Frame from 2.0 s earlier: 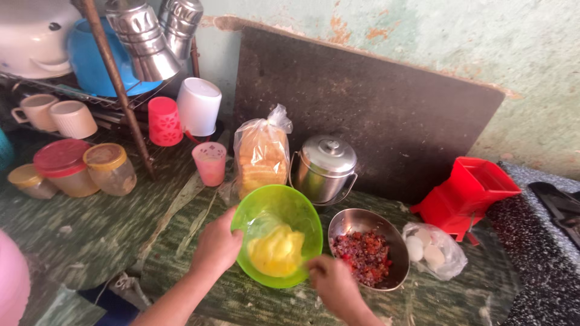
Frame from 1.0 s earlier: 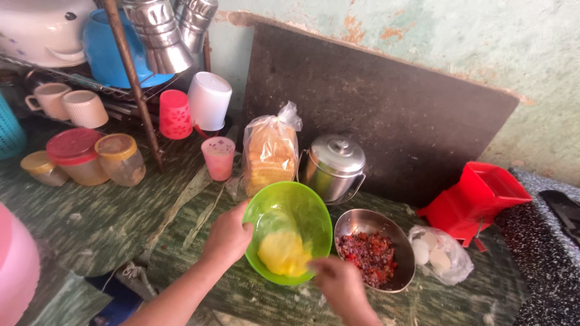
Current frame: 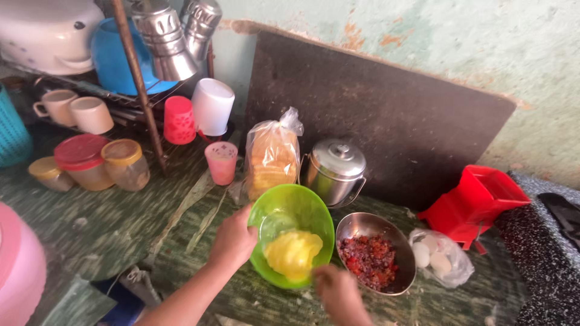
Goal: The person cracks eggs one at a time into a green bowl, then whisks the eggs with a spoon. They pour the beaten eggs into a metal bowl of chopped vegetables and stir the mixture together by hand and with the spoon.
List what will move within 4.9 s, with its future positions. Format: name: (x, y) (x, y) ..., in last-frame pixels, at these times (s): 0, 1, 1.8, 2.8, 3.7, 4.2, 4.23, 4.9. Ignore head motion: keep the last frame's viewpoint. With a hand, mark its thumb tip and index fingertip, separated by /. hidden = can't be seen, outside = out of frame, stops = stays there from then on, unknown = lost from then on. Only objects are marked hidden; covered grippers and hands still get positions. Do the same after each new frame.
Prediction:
metal spoon: (310, 270) (306, 269) (302, 279) (316, 250) (313, 247) (317, 247) (311, 262) (309, 267)
left hand: (251, 227)/(255, 204) (253, 226)/(257, 203) (252, 226)/(258, 209) (250, 219)/(254, 205) (243, 224)/(248, 207) (241, 217)/(246, 195) (242, 217)/(246, 194) (249, 214)/(255, 195)
right hand: (320, 283)/(314, 278) (321, 278)/(313, 266) (314, 282)/(309, 275) (328, 265)/(324, 256) (327, 258)/(322, 252) (328, 254)/(323, 248) (324, 258)/(320, 253) (320, 281)/(312, 273)

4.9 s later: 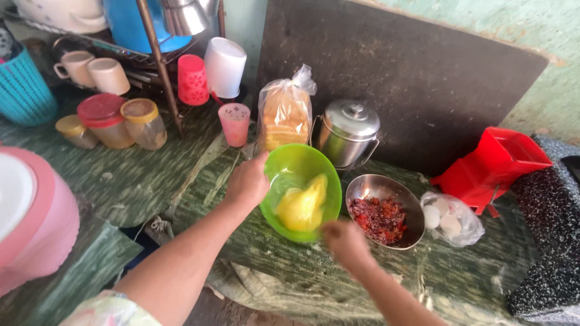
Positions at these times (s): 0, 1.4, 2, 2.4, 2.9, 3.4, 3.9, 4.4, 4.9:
green plastic bowl: (300, 193) (295, 195) (297, 194) (299, 193) (307, 183) (370, 157) (384, 152) (373, 168) (395, 156)
metal spoon: (319, 226) (312, 221) (307, 232) (318, 226) (323, 220) (388, 191) (409, 162) (411, 165) (423, 167)
left hand: (261, 173)/(267, 155) (260, 174)/(266, 153) (261, 174)/(267, 154) (262, 175)/(267, 155) (267, 163)/(272, 143) (328, 132)/(335, 109) (339, 136)/(344, 114) (326, 153)/(333, 133) (361, 133)/(377, 110)
right hand: (329, 239)/(321, 232) (331, 233)/(321, 221) (321, 233)/(314, 231) (329, 229)/(321, 224) (339, 223)/(330, 222) (407, 194)/(397, 192) (441, 183)/(430, 179) (455, 205)/(435, 175) (454, 194)/(445, 182)

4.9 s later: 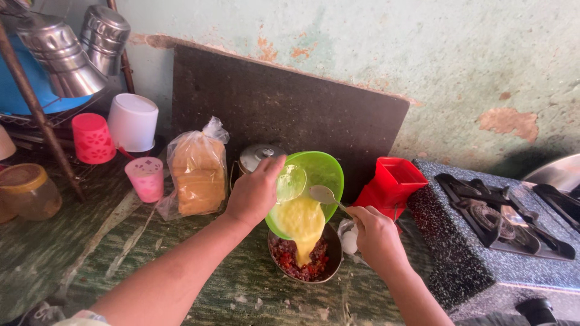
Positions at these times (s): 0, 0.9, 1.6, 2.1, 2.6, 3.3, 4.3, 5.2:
green plastic bowl: (304, 193) (346, 178) (366, 202) (366, 212) (348, 199) (306, 171) (197, 246) (197, 246)
metal spoon: (330, 199) hidden hidden hidden hidden (309, 230) (311, 238) (329, 257)
left hand: (271, 176)/(282, 154) (299, 176)/(333, 165) (301, 186)/(338, 173) (296, 197)/(331, 179) (290, 194)/(321, 179) (256, 173)/(265, 148) (163, 232)/(133, 214) (275, 232)/(272, 231)
right hand: (356, 219)/(349, 209) (377, 232)/(360, 210) (380, 232)/(365, 213) (368, 247)/(353, 230) (366, 250)/(350, 232) (348, 256)/(331, 235) (352, 255)/(333, 237) (365, 264)/(347, 255)

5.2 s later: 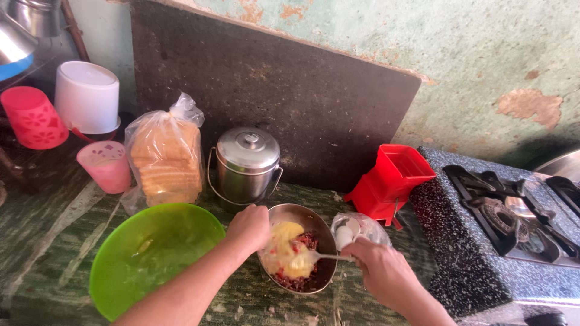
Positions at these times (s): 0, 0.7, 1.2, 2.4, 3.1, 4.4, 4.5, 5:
metal spoon: (323, 256) (319, 231) (285, 254) (291, 241) (297, 232) (326, 249) (316, 219) (304, 257)
steel bowl of chopped vegetables: (297, 249) (297, 249) (297, 249) (289, 236) (292, 231) (296, 240) stops
left hand: (263, 226)/(260, 223) (265, 244)/(260, 236) (255, 245)/(249, 233) (259, 244)/(252, 230) (241, 243)/(244, 244) (261, 250)/(253, 236) (259, 246)/(255, 231) (257, 240)/(257, 222)
right hand: (363, 266)/(342, 254) (350, 245)/(338, 233) (326, 262)/(315, 251) (325, 249)/(313, 240) (327, 242)/(316, 236) (341, 254)/(337, 244) (343, 242)/(337, 230) (334, 259)/(328, 251)

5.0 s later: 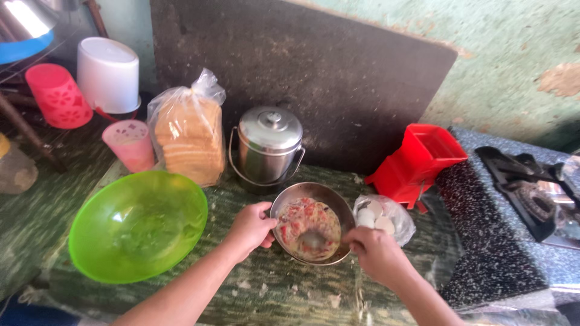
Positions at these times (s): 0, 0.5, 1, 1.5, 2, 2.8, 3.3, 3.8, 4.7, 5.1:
metal spoon: (323, 240) (323, 242) (319, 247) (324, 236) (327, 237) (317, 194) (319, 202) (278, 242) (299, 227) (325, 234)
steel bowl of chopped vegetables: (313, 224) (312, 222) (310, 224) (308, 224) (308, 225) (303, 226) (299, 228) stops
left hand: (274, 223)/(274, 205) (280, 224)/(277, 211) (275, 222)/(275, 208) (272, 229)/(273, 218) (274, 233)/(270, 213) (266, 226)/(264, 205) (259, 219)/(262, 205) (256, 210)/(261, 200) (259, 214)/(258, 206) (260, 214)/(259, 202)
right hand: (354, 243)/(347, 235) (347, 243)/(343, 238) (336, 245)/(334, 239) (340, 238)/(333, 232) (344, 243)/(337, 237) (343, 207)/(334, 198) (351, 211)/(336, 198) (308, 263)/(303, 251) (325, 257)/(321, 244) (358, 266)/(351, 252)

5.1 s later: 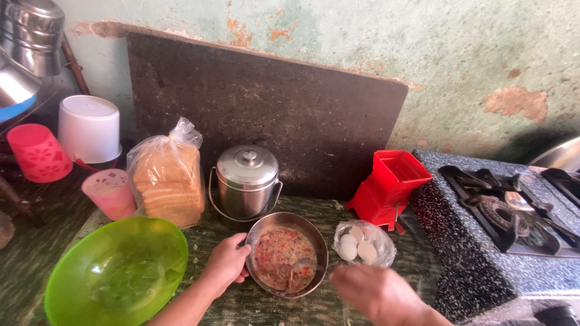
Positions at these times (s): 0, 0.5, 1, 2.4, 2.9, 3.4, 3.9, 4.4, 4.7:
metal spoon: (311, 264) (307, 236) (318, 258) (319, 283) (319, 284) (314, 272) (287, 225) (301, 225) (302, 222)
steel bowl of chopped vegetables: (286, 254) (289, 260) (293, 254) (296, 263) (293, 263) (297, 255) stops
left hand: (248, 248)/(247, 235) (252, 257)/(252, 240) (259, 254)/(254, 236) (259, 272)/(256, 280) (282, 295)/(279, 304) (264, 270)/(264, 275) (262, 269)/(257, 252) (265, 269)/(261, 253) (265, 266)/(262, 256)
right hand: (344, 294)/(337, 280) (335, 259)/(331, 244) (343, 270)/(337, 268) (334, 282)/(326, 279) (340, 285)/(331, 282) (332, 273)/(320, 268) (325, 245)/(308, 226) (340, 229)/(321, 220) (340, 228)/(324, 218)

